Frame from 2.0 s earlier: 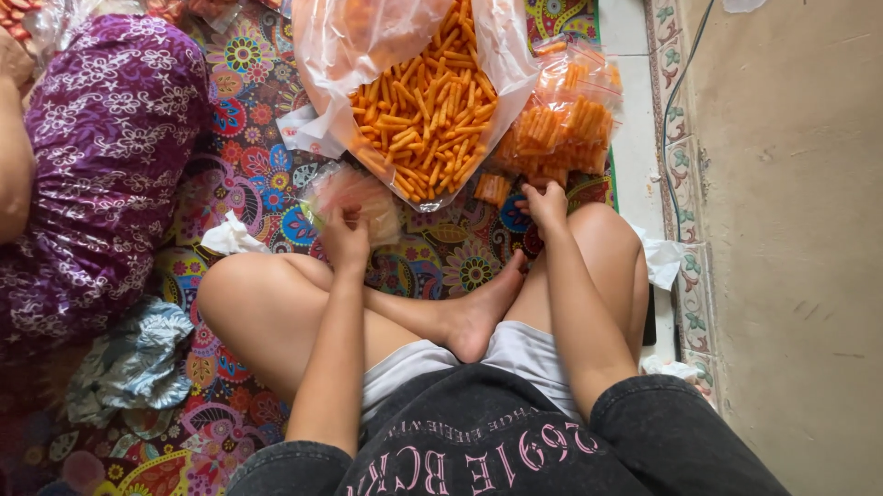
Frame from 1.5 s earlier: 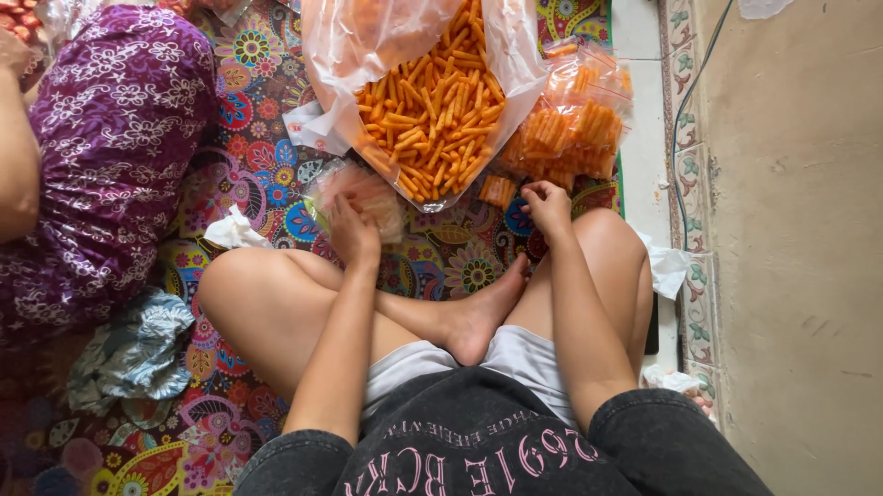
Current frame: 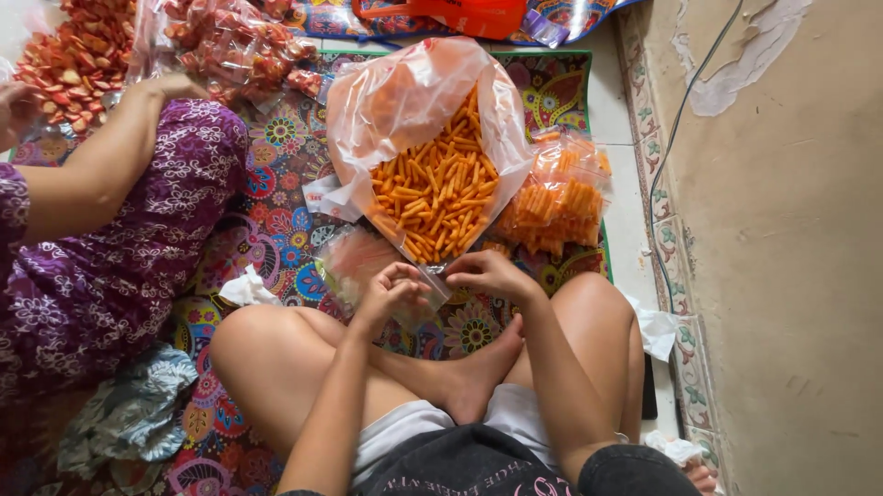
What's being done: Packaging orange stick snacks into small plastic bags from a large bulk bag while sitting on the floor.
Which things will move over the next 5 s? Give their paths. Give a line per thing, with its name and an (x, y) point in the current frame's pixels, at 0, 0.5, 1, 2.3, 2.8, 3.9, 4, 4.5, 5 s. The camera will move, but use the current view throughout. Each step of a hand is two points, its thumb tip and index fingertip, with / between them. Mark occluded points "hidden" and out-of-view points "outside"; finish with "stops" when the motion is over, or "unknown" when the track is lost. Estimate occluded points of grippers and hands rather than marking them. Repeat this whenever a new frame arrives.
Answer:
small clear zip bag: (429, 287) (428, 281) (433, 291) (427, 293) (419, 295) (422, 298) (419, 302) (426, 302) (424, 291)
left hand: (414, 285)/(413, 272) (416, 280)/(418, 268) (433, 289)/(430, 290) (420, 288)/(421, 295) (414, 287)/(416, 298) (425, 279)/(422, 284) (427, 272)/(432, 285) (430, 265)/(463, 282) (423, 257)/(454, 272)
right hand: (449, 279)/(448, 275) (437, 286)/(434, 285) (439, 286)/(442, 290) (433, 289)/(435, 287) (430, 282)/(424, 292) (429, 306)/(428, 294) (431, 309)/(429, 299) (436, 304)/(437, 294) (445, 262)/(443, 255)

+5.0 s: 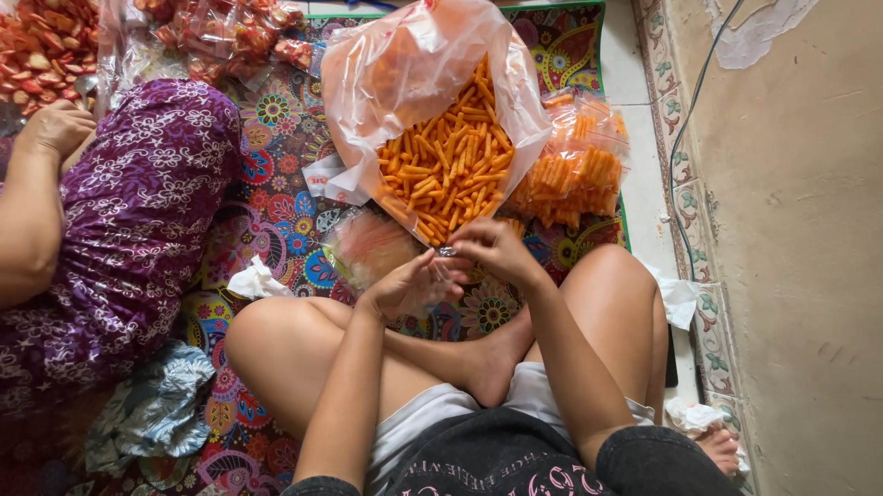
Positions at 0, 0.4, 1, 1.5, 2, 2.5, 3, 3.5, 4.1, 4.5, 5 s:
small clear zip bag: (433, 281) (424, 269) (419, 270) (428, 270) (425, 273) stops
bunch of orange snack sticks: hidden hidden (440, 158) (441, 234) (436, 247) (421, 263) (425, 281) (422, 287) (420, 274) (418, 274) (417, 282)
bunch of orange snack sticks: hidden hidden hidden hidden hidden hidden hidden hidden hidden (424, 201) (414, 246)
left hand: (430, 247)/(463, 260) (405, 231)/(446, 237) (398, 231)/(443, 231) (403, 238)/(442, 240) (404, 233)/(447, 244) (397, 229)/(438, 230) (402, 232)/(446, 242) (404, 228)/(433, 251) (392, 224)/(435, 229) (387, 223)/(435, 231) (390, 226)/(434, 239)
right hand: (454, 252)/(451, 244) (447, 158)/(460, 132) (440, 171)/(443, 157) (437, 224)/(441, 217) (432, 245)/(432, 234) (431, 261)/(429, 252) (431, 263)/(434, 262) (431, 263)/(431, 260) (408, 168)/(408, 163) (428, 200)/(427, 186) (419, 239)/(416, 232)

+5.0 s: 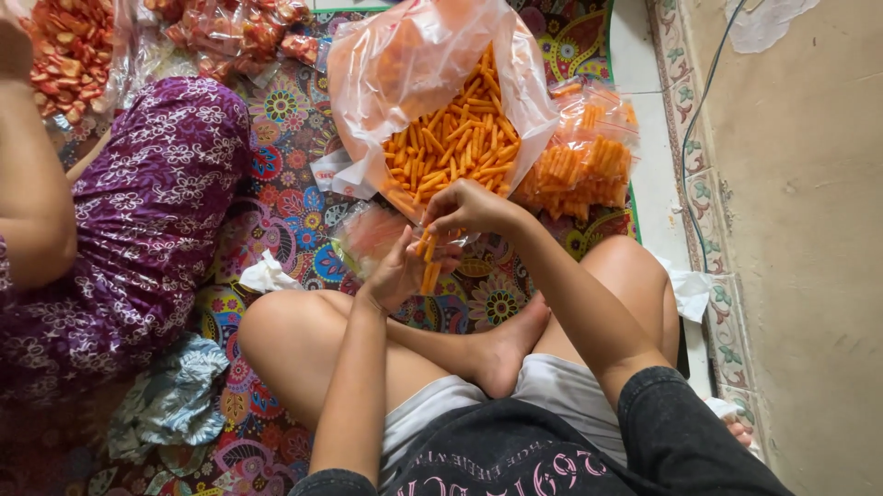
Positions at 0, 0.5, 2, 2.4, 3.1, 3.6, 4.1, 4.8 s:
left hand: (402, 223)/(446, 235) (400, 221)/(445, 235) (394, 221)/(429, 243) (396, 219)/(428, 242) (393, 224)/(426, 247) stops
right hand: (432, 235)/(428, 228) (424, 232)/(423, 237) (420, 246)/(424, 247) (420, 254)/(421, 250) (423, 251)/(432, 253) (428, 254)/(432, 251) (422, 257)/(435, 257) (420, 259)/(419, 254)

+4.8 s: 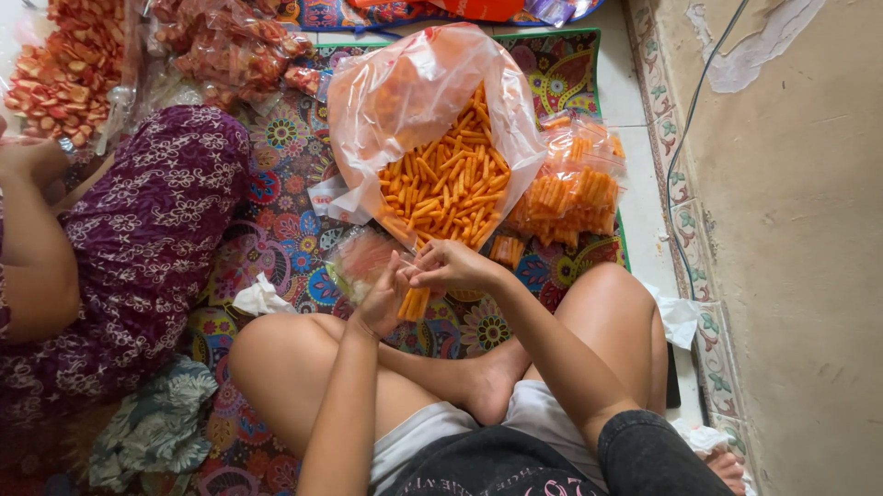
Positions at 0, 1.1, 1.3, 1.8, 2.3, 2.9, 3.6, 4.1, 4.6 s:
bunch of orange snack sticks: hidden hidden hidden (429, 217) (416, 256) (409, 278) (402, 283) hidden hidden
left hand: (391, 246)/(414, 277) (376, 250)/(431, 260) (371, 250)/(429, 260) (374, 248)/(427, 253) (382, 252)/(434, 261) (388, 250)/(435, 261) (379, 250)/(425, 260) stops
right hand: (411, 287)/(410, 281) (430, 202)/(426, 196) (423, 203)/(422, 193) (428, 207)/(431, 201) (422, 246)/(425, 242) (413, 268)/(416, 261) (403, 264)/(411, 269) (397, 254)/(404, 263) (391, 265)/(398, 273)

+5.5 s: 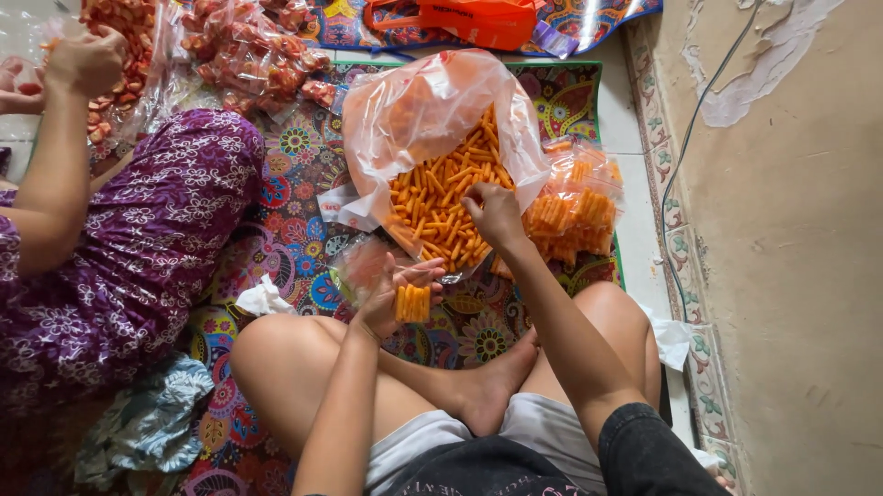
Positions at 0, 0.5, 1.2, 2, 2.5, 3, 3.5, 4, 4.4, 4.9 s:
small clear zip bag: (413, 299) (416, 300) (416, 308) (417, 290) (421, 289) (424, 275) (426, 289) (422, 288) (523, 263) (521, 260)
bunch of orange snack sticks: (468, 204) (432, 247) (411, 296) hidden hidden hidden hidden hidden hidden hidden
left hand: (382, 250)/(437, 261) (382, 249)/(441, 261) (390, 252)/(430, 265) (392, 253)/(436, 264) (396, 256)/(437, 260) (430, 280)/(429, 262) (431, 274)/(429, 268) (414, 262)/(419, 267) (382, 257)/(386, 259) (397, 275)/(384, 262)
right hand: (464, 202)/(466, 203) (436, 241)/(439, 231) (408, 269)/(418, 274) (423, 258)/(429, 260) (421, 269)/(427, 269) (434, 261)/(435, 253) (431, 278)/(431, 277) (436, 279)/(436, 280) (545, 243)/(545, 244) (541, 245)/(554, 234)

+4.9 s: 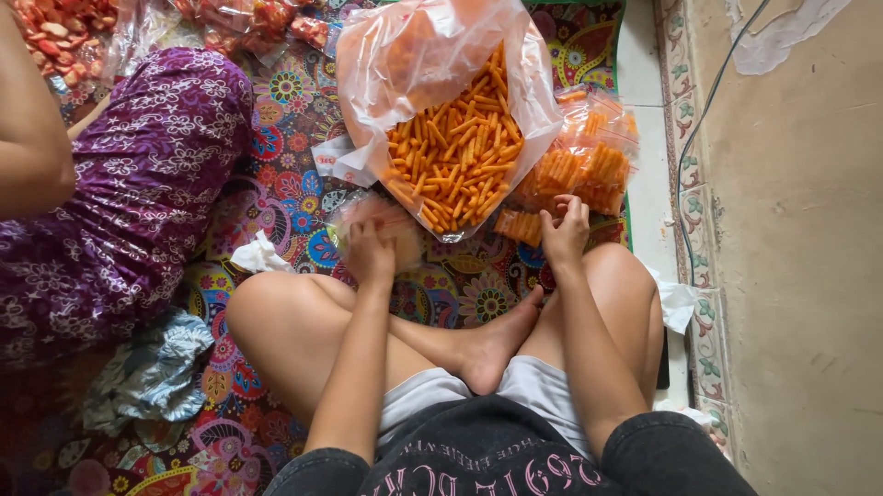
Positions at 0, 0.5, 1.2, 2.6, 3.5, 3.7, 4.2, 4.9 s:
small clear zip bag: hidden hidden (380, 239) (430, 258) (427, 261) (429, 254) (438, 277) (433, 274)
left hand: (393, 240)/(380, 226) (388, 238)/(374, 226) (390, 240)/(383, 235) (432, 250)/(431, 258) (425, 260)/(425, 268) (421, 243)/(428, 244) (432, 240)/(456, 257) (428, 231)/(466, 251)
right hand: (542, 211)/(557, 200) (537, 214)/(547, 201) (532, 205)/(536, 194) (433, 257)/(435, 256) (435, 254)/(427, 256) (447, 249)/(433, 248) (446, 270)/(436, 266) (444, 277)/(436, 271)

